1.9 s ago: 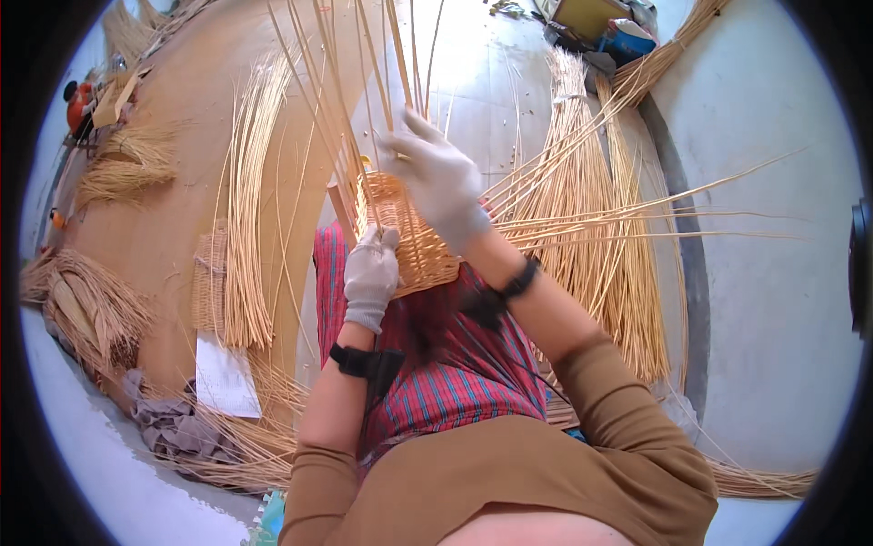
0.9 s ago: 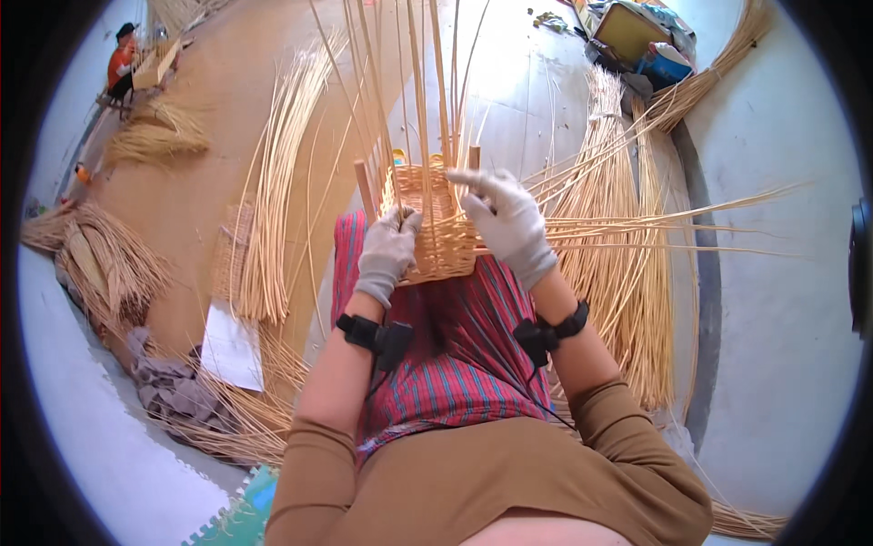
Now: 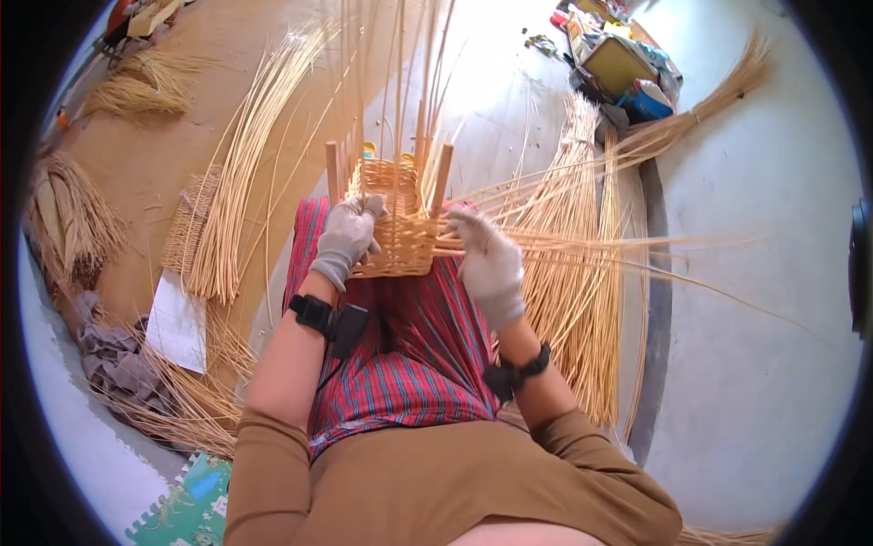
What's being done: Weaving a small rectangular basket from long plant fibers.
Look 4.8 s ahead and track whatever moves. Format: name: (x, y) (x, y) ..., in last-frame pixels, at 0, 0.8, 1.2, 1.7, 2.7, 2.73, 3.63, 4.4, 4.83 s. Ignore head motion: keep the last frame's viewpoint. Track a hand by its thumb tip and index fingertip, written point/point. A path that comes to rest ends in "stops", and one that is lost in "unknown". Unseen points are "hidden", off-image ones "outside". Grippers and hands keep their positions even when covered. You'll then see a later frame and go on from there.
rectangular wicker basket: (391, 221) (410, 211) (392, 198) (412, 181) (401, 209) (398, 215) (390, 218) (358, 206) (341, 213)
left hand: (382, 199)/(380, 212) (423, 204)/(408, 167) (343, 110)/(347, 106) (390, 118)/(383, 123) (384, 253)/(378, 162) (381, 275)/(391, 181) (303, 173)/(347, 174) (315, 186)/(317, 170) (302, 227)/(285, 199)
right hand: (468, 229)/(462, 214) (452, 164)/(464, 138) (428, 126)/(446, 130) (444, 121)/(455, 126) (414, 242)/(435, 159) (409, 264)/(413, 173) (466, 394)/(444, 387) (461, 399)/(458, 394) (447, 388)/(468, 377)

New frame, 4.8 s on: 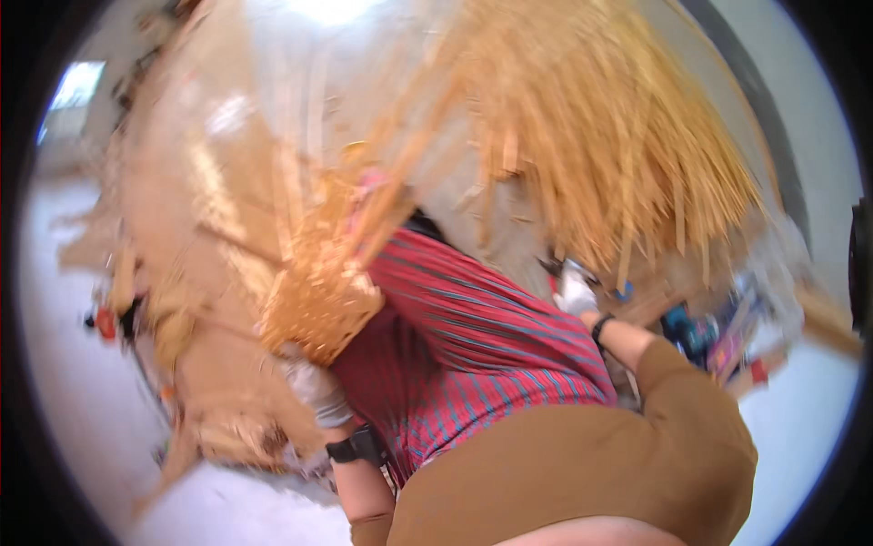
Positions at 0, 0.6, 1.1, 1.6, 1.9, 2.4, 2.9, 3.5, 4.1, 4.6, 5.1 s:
rectangular wicker basket: (321, 298) (326, 318) (324, 313) (275, 370) (306, 349) (312, 331) (312, 334) (311, 340) (312, 336) (306, 353) (306, 353)
red-handled pruning shears: (557, 268) hidden hidden (572, 264) (415, 226) (296, 332) (300, 324) (270, 285) (407, 332) (272, 327) (299, 326)
left hand: (311, 347)/(284, 345) (305, 359)/(284, 354) (304, 345)/(284, 340) (349, 308)/(289, 285) (446, 245)/(395, 208) (450, 237)/(410, 198) (464, 236)/(410, 200) (461, 247)/(420, 219) (308, 351)/(300, 341) (408, 347)/(404, 337) (415, 345)/(414, 333)
right hand: (555, 295)/(567, 265) (565, 266)/(570, 259) (563, 266)/(568, 263) (581, 291)/(582, 284) (468, 319)/(418, 215) (298, 275)/(266, 311) (299, 275)/(271, 299) (333, 259)/(299, 236) (435, 314)/(403, 288) (259, 271)/(238, 306) (286, 292)/(269, 296)

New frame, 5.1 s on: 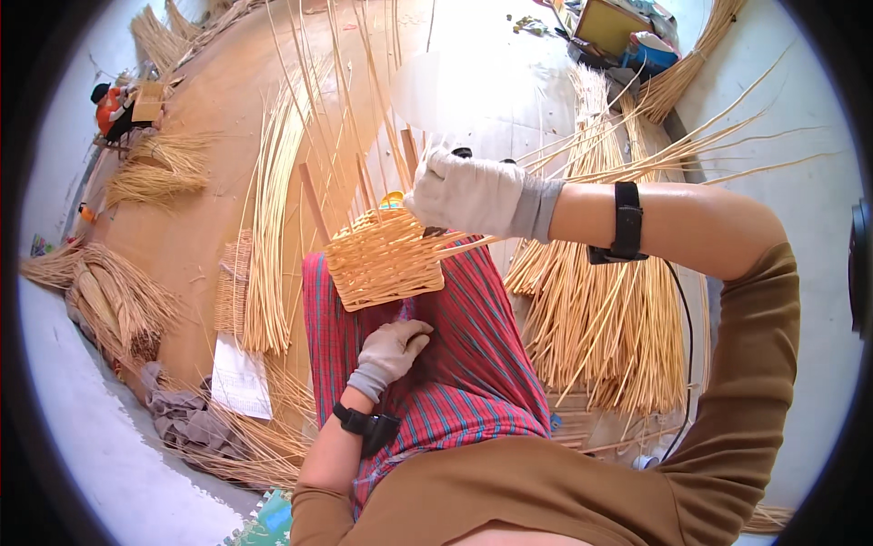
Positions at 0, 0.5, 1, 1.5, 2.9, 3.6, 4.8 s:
rectangular wicker basket: (385, 259) (385, 259) (389, 260) (338, 249) (407, 258) stops
red-handled pruning shears: (435, 228) (429, 206) (558, 306) (582, 335) stops
small blue and white tape measure: (554, 420) (554, 420) (554, 420) (554, 420) hidden (466, 135) (470, 199)
left hand: (426, 338)/(428, 330) (427, 338)/(430, 329) (337, 249)/(319, 225) (300, 229)/(300, 224) (410, 251)/(416, 254) (317, 168)/(318, 180) (324, 204)/(318, 187)
right hand: (442, 205)/(429, 195) (475, 184)/(455, 166) (559, 330)/(568, 305) (511, 387)/(514, 380) (438, 279)/(420, 200) (454, 140)/(474, 140) (473, 182)/(472, 184)

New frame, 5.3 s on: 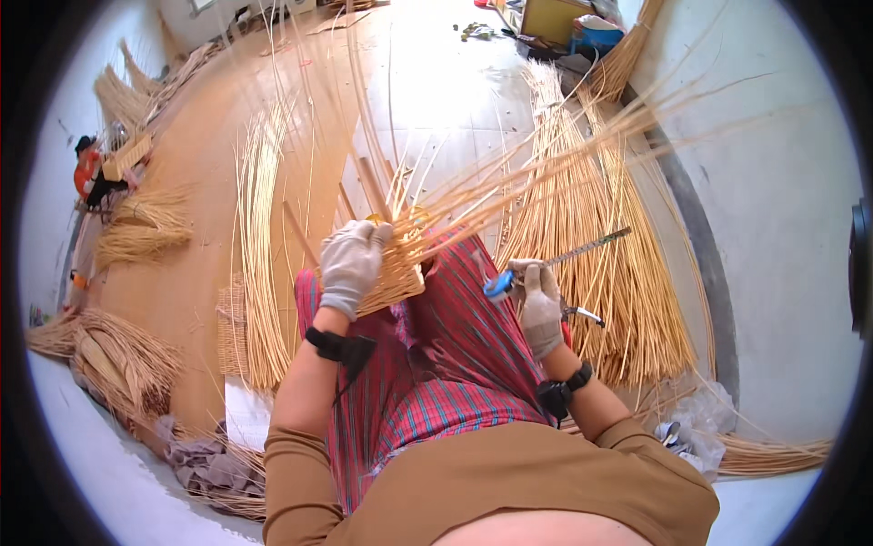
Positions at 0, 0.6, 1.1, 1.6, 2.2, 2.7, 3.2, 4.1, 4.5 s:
rectangular wicker basket: (391, 266) (395, 294) (390, 213) (399, 244) (385, 225) (403, 267) (393, 261) (400, 251) (403, 257)
small blue and white tape measure: (501, 284) (486, 199) (480, 170) (480, 206) (482, 188) (499, 271) (501, 365) stops
left hand: (387, 230)/(369, 238) (263, 312)/(276, 292) (274, 179)/(292, 171) (292, 211)/(303, 216) (261, 202)/(277, 194) (304, 279)/(297, 264) (438, 263)/(420, 216) (382, 274)/(368, 235) (378, 274)/(370, 242)
right hand: (533, 265)/(517, 263) (462, 154)/(457, 182) (478, 134)/(465, 155) (478, 176)/(466, 192) (485, 156)/(470, 175) (507, 235)/(493, 239) (448, 270)/(437, 213) (388, 271)/(386, 228) (379, 272)/(381, 232)

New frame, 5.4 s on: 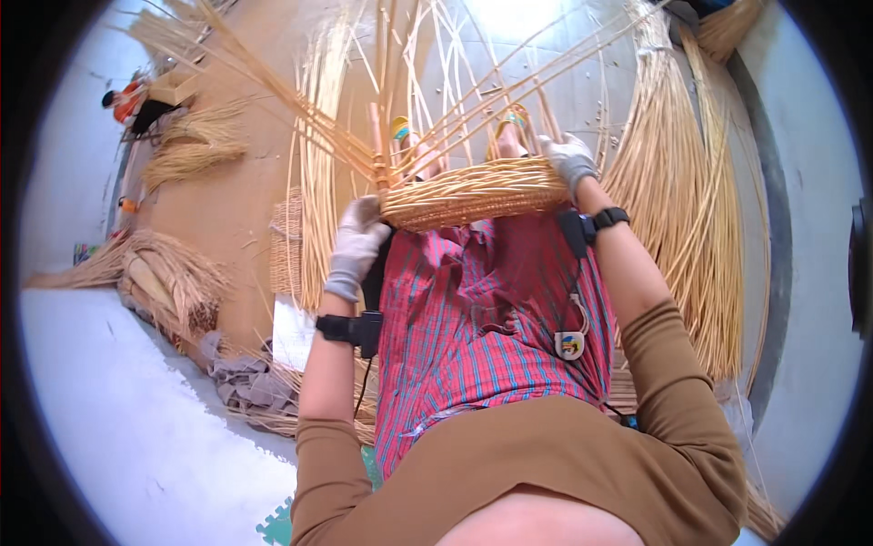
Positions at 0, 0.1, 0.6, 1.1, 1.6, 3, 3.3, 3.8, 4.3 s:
small blue and white tape measure: (569, 344) (569, 344) (569, 344) (569, 344) (565, 326) (579, 97) (570, 98) (559, 103) (569, 98)
left hand: (385, 224)/(376, 200) (399, 231)/(384, 201) (409, 251)/(381, 227) (402, 249)/(395, 241) (343, 177)/(338, 156) (344, 132)/(345, 135) (344, 138)/(342, 133) (351, 138)/(356, 132) (343, 140)/(353, 134)
right hand: (536, 135)/(554, 144) (550, 139)/(565, 145) (564, 167)/(569, 169) (564, 186)/(577, 177) (559, 337)/(556, 314) (569, 96)/(575, 93) (570, 98)/(567, 94) (559, 104)/(553, 93) (561, 107)/(563, 95)

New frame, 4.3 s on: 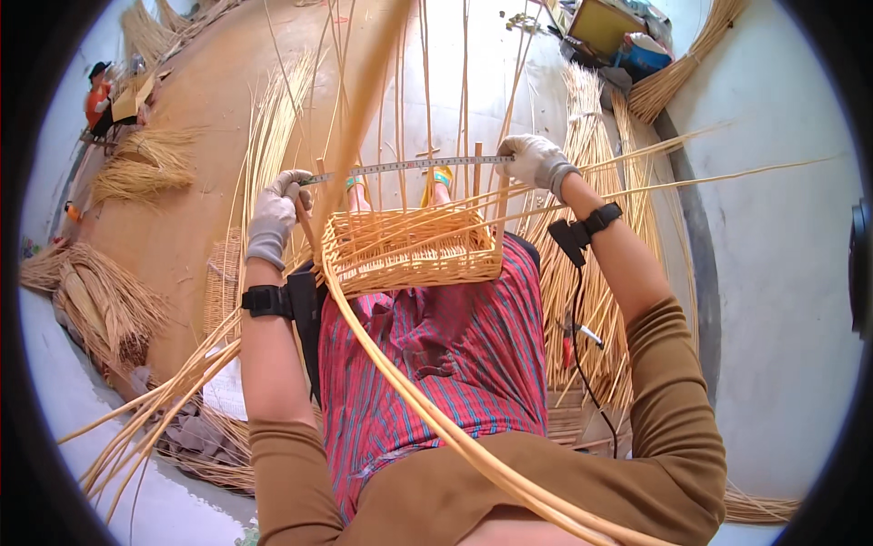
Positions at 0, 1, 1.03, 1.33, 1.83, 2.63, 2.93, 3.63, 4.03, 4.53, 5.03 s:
rectangular wicker basket: (412, 248) (412, 248) (412, 248) (412, 248) (412, 248) (420, 248) (419, 245) (432, 245) (410, 255) stops
small blue and white tape measure: (510, 158) (526, 164) (526, 164) (534, 161) (530, 238) (513, 372) stops
left hand: (300, 182)/(310, 178) (305, 181)/(312, 171) (306, 180)/(313, 170) (306, 176)/(312, 166) (337, 300)/(332, 288) (393, 287)/(361, 263) (396, 273)/(382, 270) (394, 272)/(377, 270) (385, 282)/(371, 273) stops
right hand: (501, 167)/(504, 157) (526, 173)/(511, 162) (526, 173)/(511, 163) (525, 166)/(522, 164) (499, 277)/(500, 258) (471, 306)/(473, 300) (459, 291)/(462, 266) (296, 515)/(272, 505) (397, 230)/(395, 214) (386, 166)/(384, 148) (326, 188)/(330, 183)

